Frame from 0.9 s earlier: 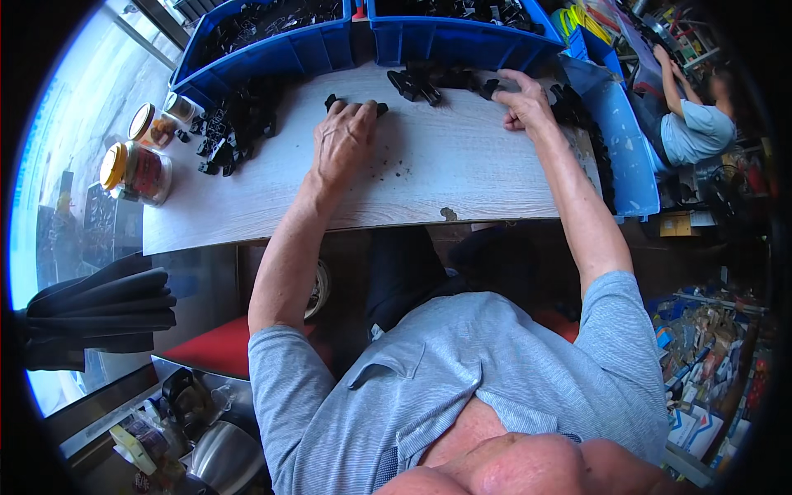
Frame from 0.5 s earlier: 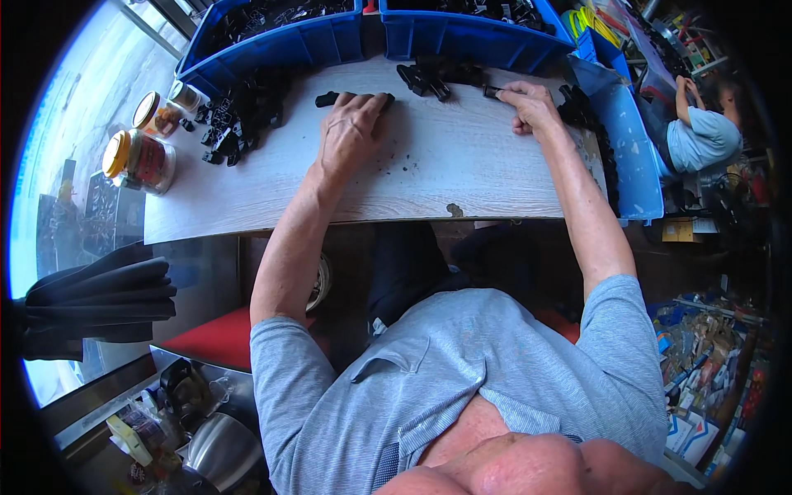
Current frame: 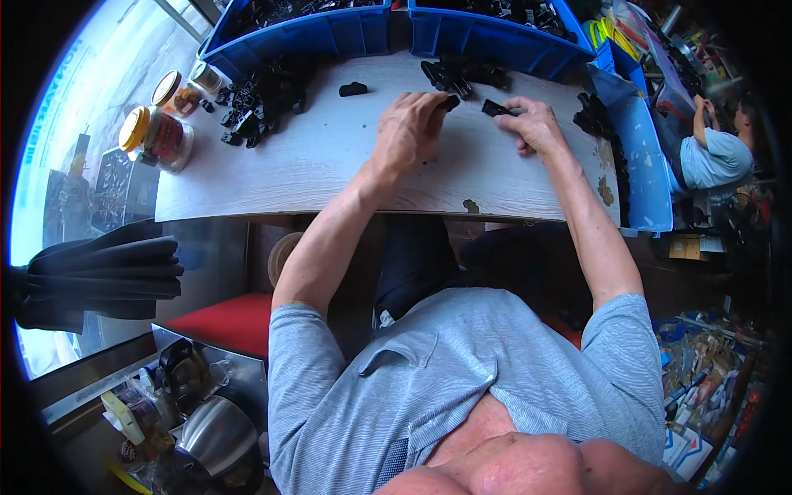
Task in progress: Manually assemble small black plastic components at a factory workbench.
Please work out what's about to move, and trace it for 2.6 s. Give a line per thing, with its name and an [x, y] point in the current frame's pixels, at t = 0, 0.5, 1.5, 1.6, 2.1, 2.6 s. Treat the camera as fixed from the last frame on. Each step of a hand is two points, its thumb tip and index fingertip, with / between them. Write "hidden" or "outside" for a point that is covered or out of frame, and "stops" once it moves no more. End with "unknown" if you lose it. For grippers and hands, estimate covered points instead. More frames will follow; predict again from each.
black plastic insert: [447, 104] [481, 117] [504, 104] [530, 99] hidden hidden
black plastic housing: [496, 109] [491, 120] [509, 108] [534, 103] hidden hidden
oblong black plastic piece: [354, 89] [354, 89] [354, 85] [355, 83] [375, 87] [399, 95]
left hand: [440, 111]/[446, 94] [471, 118]/[484, 108] [346, 98]/[346, 81] [346, 93]/[346, 79] [369, 100]/[367, 85] [390, 109]/[394, 91]
right hand: [497, 118]/[500, 108] [490, 131]/[486, 113] [511, 113]/[515, 111] [533, 108]/[537, 109] [525, 86]/[530, 92] [493, 78]/[498, 80]

